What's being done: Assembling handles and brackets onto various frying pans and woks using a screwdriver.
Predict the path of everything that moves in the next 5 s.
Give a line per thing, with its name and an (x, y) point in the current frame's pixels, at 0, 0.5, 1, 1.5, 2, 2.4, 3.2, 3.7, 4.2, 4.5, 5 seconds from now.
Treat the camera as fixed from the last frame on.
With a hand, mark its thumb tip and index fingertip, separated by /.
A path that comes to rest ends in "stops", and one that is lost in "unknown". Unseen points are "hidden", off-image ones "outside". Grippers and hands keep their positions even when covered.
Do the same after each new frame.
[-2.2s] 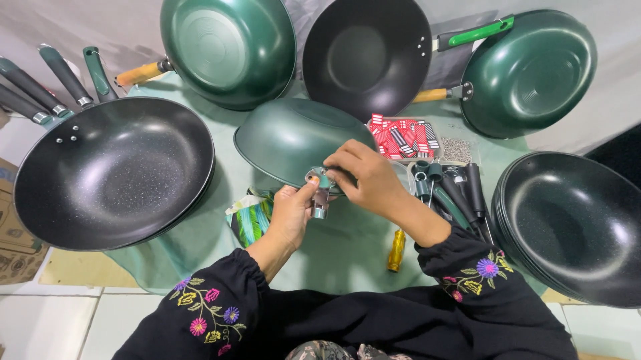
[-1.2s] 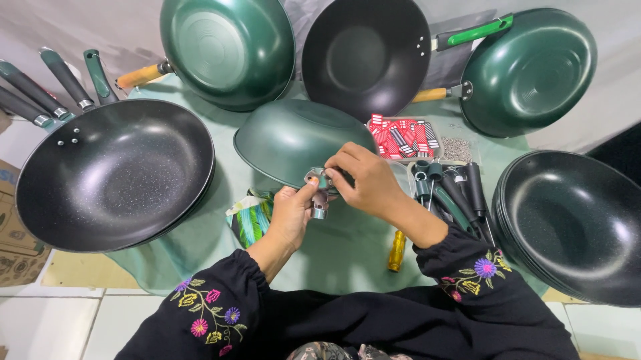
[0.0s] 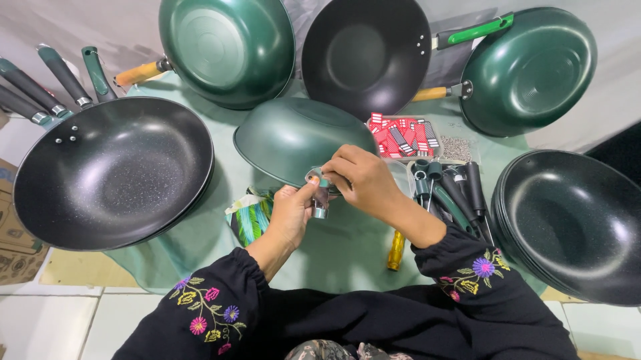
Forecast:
right hand: (325, 171)/(326, 172) (332, 160)/(335, 162) (327, 168)/(324, 171) (325, 170)/(329, 170) (336, 154)/(337, 155) (326, 168)/(324, 171) (329, 163)/(333, 164) (328, 168)/(325, 172) (323, 171)/(328, 171) (325, 170)/(331, 169) (325, 169)/(325, 172)

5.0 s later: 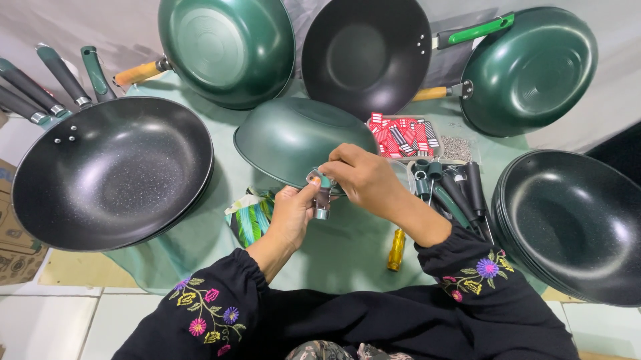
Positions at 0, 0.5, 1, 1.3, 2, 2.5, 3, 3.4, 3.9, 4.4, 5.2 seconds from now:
right hand: (325, 169)/(325, 172) (323, 171)/(329, 172) (325, 167)/(333, 170) (334, 158)/(334, 160) (324, 169)/(328, 171) (323, 171)/(331, 171) (326, 170)/(328, 172) (324, 167)/(327, 171) (323, 171)/(327, 171) (329, 167)/(329, 165) (320, 171)/(328, 171)

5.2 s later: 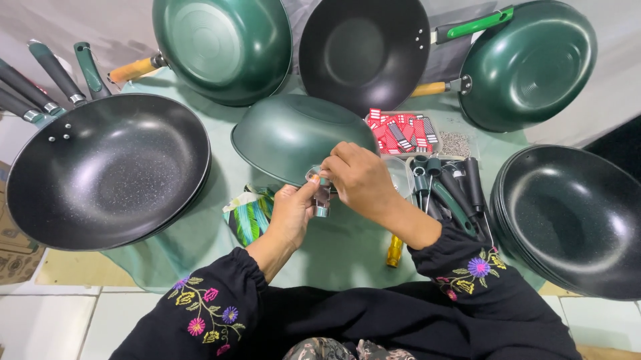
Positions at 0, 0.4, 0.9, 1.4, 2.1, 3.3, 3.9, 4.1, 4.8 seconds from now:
left hand: (318, 180)/(320, 180) (317, 178)/(320, 181) (317, 176)/(319, 177) (316, 183)/(316, 183) (308, 179)/(306, 175) (311, 177)/(309, 174) (313, 179)/(312, 181) stops
right hand: (319, 167)/(327, 167) (320, 166)/(329, 167) (324, 165)/(332, 167) (391, 159)/(394, 158) (377, 168)/(379, 164) (314, 241)/(316, 236) (316, 198)/(316, 202) (332, 192)/(325, 188) (321, 202)/(314, 199)

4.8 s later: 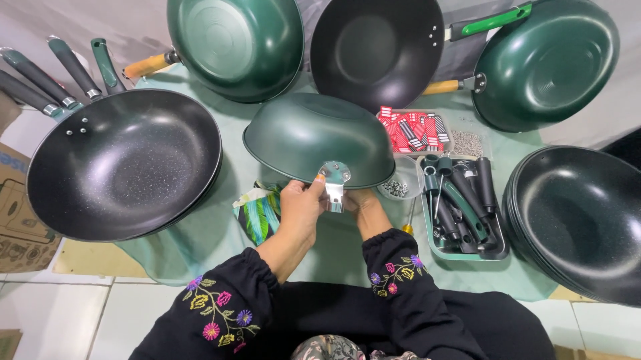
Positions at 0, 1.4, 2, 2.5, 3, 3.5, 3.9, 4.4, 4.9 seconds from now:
metal handle bracket: (335, 182) (335, 172) (327, 170) (325, 169) (328, 173) (332, 176) (333, 186) stops
small silver nut: (347, 175) (347, 165) (340, 163) (338, 163) (341, 167) (344, 171) hidden hidden hidden
left hand: (322, 174)/(323, 179) (325, 163)/(321, 160) (317, 164)/(311, 159) (314, 166)/(309, 161) (317, 167)/(312, 163) (317, 167)/(314, 168) (315, 168)/(314, 175) stops
right hand: (332, 199)/(324, 195) (321, 216)/(324, 212) (409, 177)/(411, 173) (387, 176)/(391, 171) (408, 166)/(411, 165) (352, 150)/(353, 143) (323, 170)/(323, 168) (328, 165)/(326, 170) (322, 168)/(332, 169)

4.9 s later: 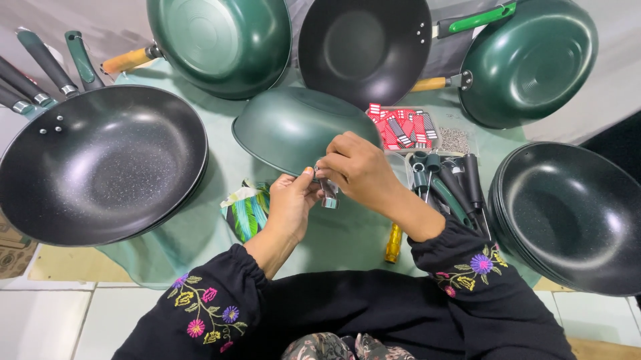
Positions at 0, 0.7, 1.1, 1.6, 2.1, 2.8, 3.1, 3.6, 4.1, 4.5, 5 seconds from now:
right hand: (314, 166)/(325, 166) (327, 160)/(326, 161) (319, 160)/(319, 165) (325, 156)/(334, 159) (321, 160)/(315, 166) (314, 167)/(327, 167) (333, 144)/(340, 148) (320, 160)/(318, 167) (313, 167)/(323, 166) (333, 146)/(345, 149) (318, 162)/(319, 168)

